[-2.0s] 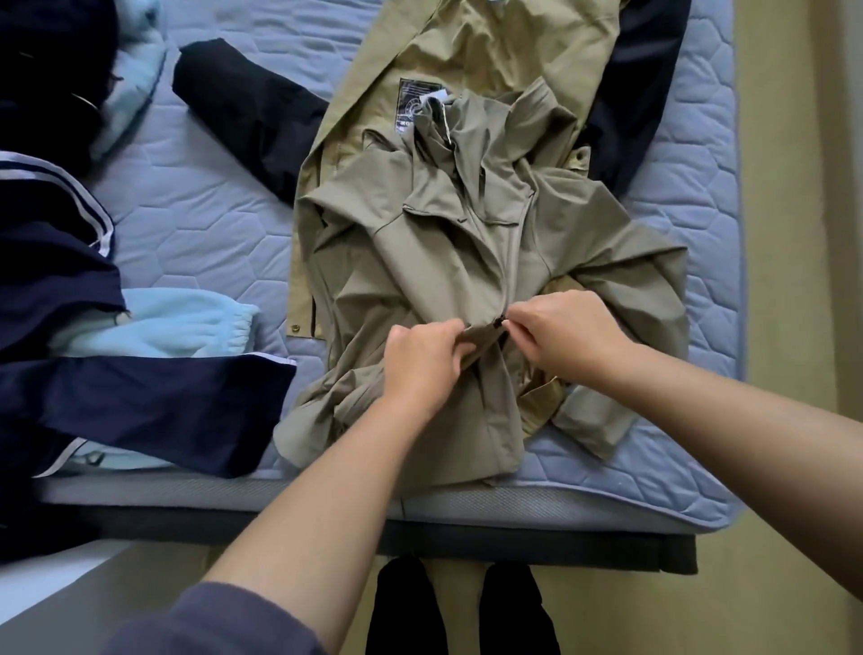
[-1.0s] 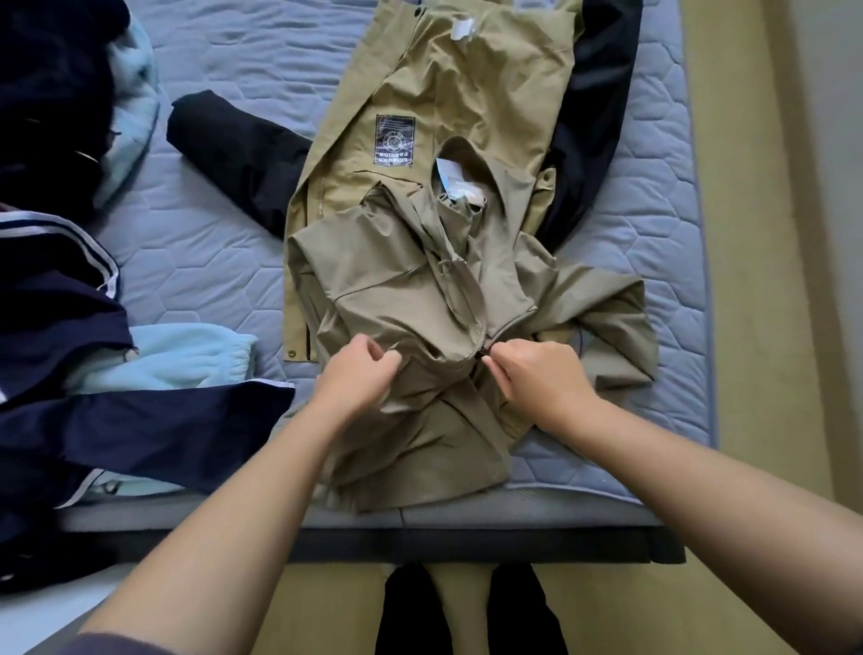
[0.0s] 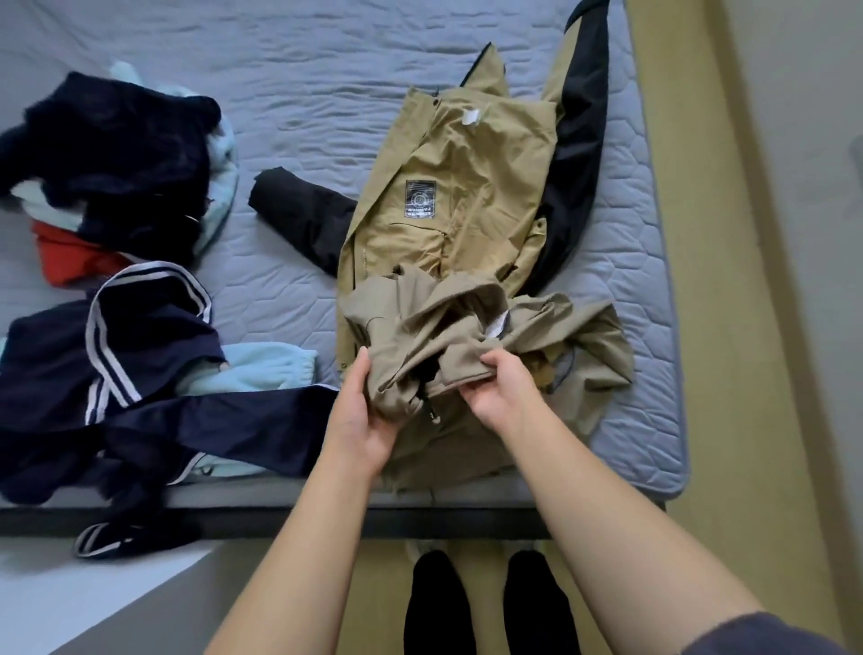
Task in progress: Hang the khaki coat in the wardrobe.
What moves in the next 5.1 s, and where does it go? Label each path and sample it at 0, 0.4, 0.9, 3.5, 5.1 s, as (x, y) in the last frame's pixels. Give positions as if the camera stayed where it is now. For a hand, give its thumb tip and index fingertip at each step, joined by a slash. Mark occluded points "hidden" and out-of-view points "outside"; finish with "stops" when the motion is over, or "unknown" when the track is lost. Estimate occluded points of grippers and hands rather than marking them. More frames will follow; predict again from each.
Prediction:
khaki zip-up hooded coat: (452, 365) (400, 487) hidden hidden hidden
left hand: (371, 347)/(399, 344) (183, 461)/(225, 428) unknown
right hand: (475, 358)/(466, 342) (505, 367)/(425, 342) unknown

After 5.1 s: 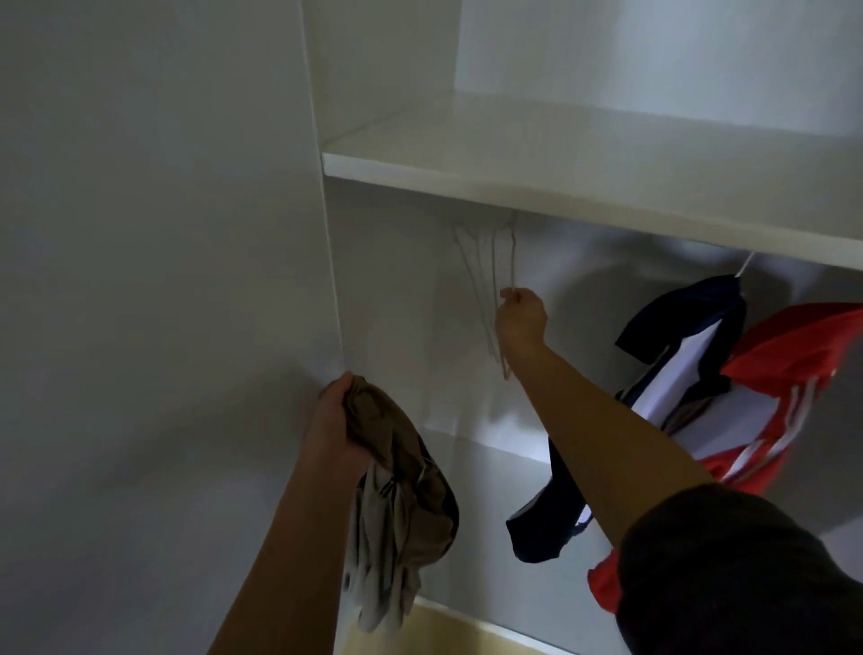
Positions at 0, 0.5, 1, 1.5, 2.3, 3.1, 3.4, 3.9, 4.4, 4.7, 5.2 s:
khaki zip-up hooded coat: (398, 500) (405, 536) (466, 602) outside outside outside outside (595, 537) (597, 439) (620, 407) (621, 398)
pale pink clothes hanger: (504, 284) (554, 332) (664, 567) outside outside outside outside (615, 439) (633, 352) (641, 303) (641, 295)
left hand: (354, 379)/(377, 384) (377, 398)/(393, 405) (460, 448)/(463, 447) (549, 547)/(569, 579) (532, 564)/(537, 590) (673, 638)/(663, 646) (591, 547)/(594, 494) (570, 412)/(560, 411) (597, 322)/(588, 328) (608, 269)/(604, 275) (612, 268)/(602, 279)
right hand: (517, 304)/(504, 292) (574, 354)/(554, 343) (660, 554)/(667, 582) (824, 651)/outside outside (737, 649)/outside (697, 547)/(725, 605) (663, 400)/(665, 384) (647, 374)/(639, 381) (675, 296)/(664, 314) (672, 298)/(660, 313)

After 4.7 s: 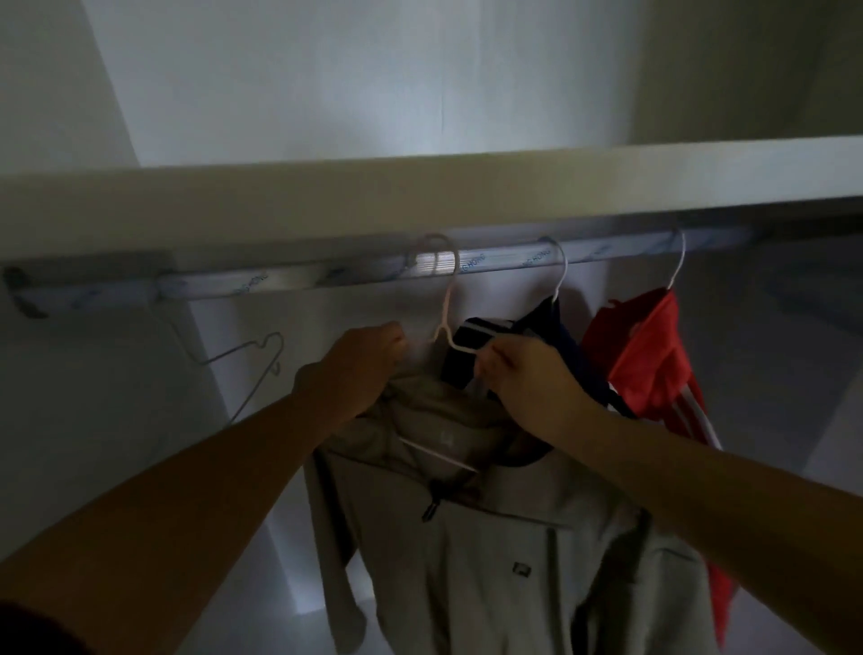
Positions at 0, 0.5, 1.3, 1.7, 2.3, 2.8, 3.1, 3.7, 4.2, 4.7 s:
khaki zip-up hooded coat: (485, 533) (482, 507) (497, 534) (501, 532) (497, 536) (465, 527) (465, 528) (515, 522) (516, 529) (515, 533)
pale pink clothes hanger: (444, 371) (446, 357) (455, 362) (451, 354) stops
left hand: (397, 337)/(399, 345) (405, 333)/(402, 351) (402, 383)/(407, 339) (431, 545)/(431, 539) (458, 538)/(442, 550) (433, 542)/(415, 553) (451, 528)/(436, 542) (514, 414)/(513, 390) (495, 373)/(485, 401) (495, 375)/(494, 377)
right hand: (484, 345)/(479, 374) (485, 347)/(478, 371) (455, 499)/(453, 510) (480, 528)/(484, 553) (479, 482)/(480, 508) (482, 429)/(478, 455) (469, 459)/(454, 480) (586, 484)/(587, 494) (577, 547)/(617, 561) (585, 479)/(584, 447)

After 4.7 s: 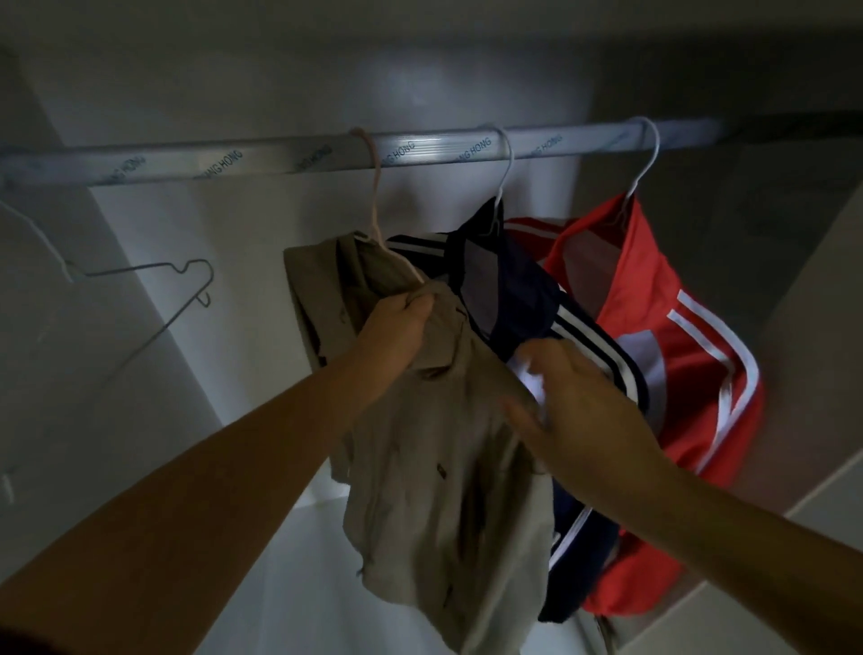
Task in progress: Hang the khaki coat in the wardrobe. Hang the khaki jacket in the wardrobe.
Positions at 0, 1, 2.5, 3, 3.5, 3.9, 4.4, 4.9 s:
khaki zip-up hooded coat: (431, 439) (407, 426) (399, 437) (404, 453) (394, 456) (394, 456) hidden hidden
left hand: (426, 284)/(430, 288) (420, 324)/(432, 332) (325, 249)/(323, 256) (368, 307)/(351, 271) (389, 413)/(388, 369) outside unknown
right hand: (500, 386)/(506, 356) (464, 389)/(472, 419) (449, 398)/(458, 415) (450, 397)/(463, 414) (474, 484)/(476, 429) outside unknown

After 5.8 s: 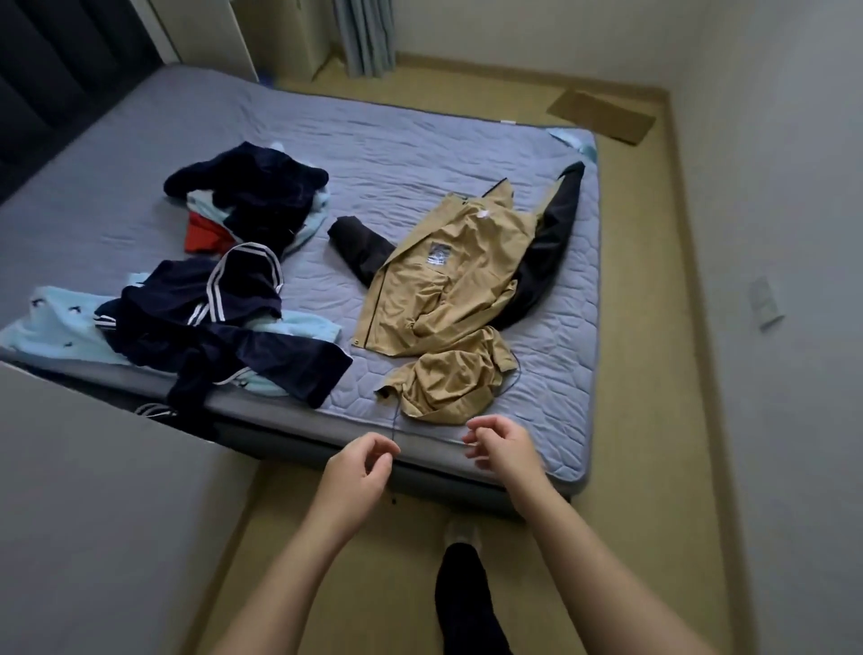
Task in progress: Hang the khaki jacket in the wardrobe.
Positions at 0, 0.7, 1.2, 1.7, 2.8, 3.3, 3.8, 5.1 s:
tan jacket with black sleeves: (456, 270) (456, 270) (453, 273) (462, 144) (467, 118) (508, 109) (443, 117) (465, 225)
left hand: (389, 453)/(401, 456) (431, 374)/(424, 365) (429, 343)/(429, 345) (451, 49)/(446, 48) outside outside outside (249, 11)/(260, 30)
right hand: (480, 430)/(465, 426) (481, 364)/(495, 344) (477, 313)/(479, 315) outside outside outside outside (672, 9)/(667, 27)

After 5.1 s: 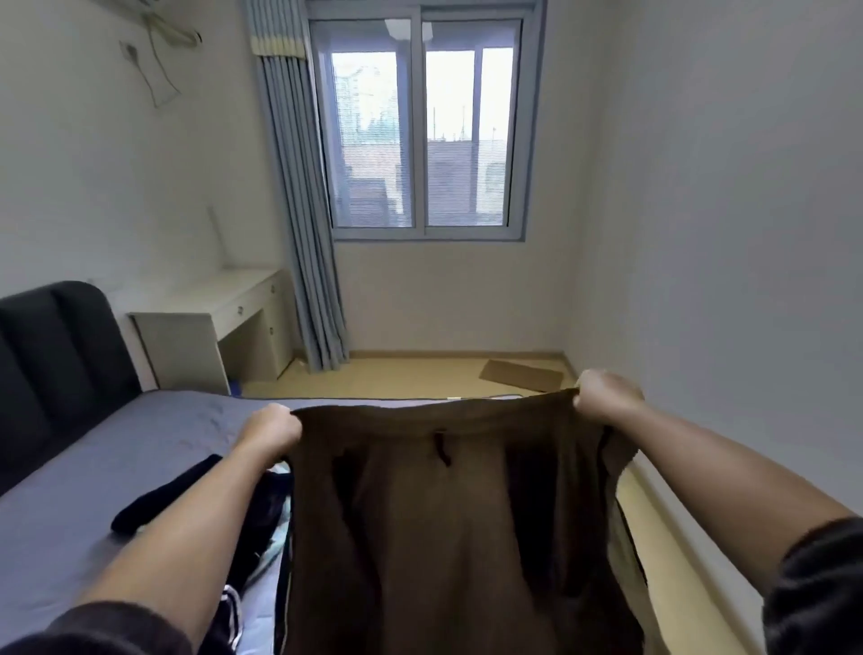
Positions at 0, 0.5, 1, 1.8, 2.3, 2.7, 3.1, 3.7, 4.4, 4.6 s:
tan jacket with black sleeves: (458, 540) (455, 502) (478, 468) (433, 641) (433, 641) outside (432, 649) outside outside outside
left hand: (281, 428)/(287, 438) (356, 356)/(364, 362) (350, 240)/(374, 258) outside outside outside outside outside outside outside
right hand: (583, 400)/(582, 406) (579, 382)/(573, 385) (623, 231)/(629, 214) outside outside outside outside outside outside outside

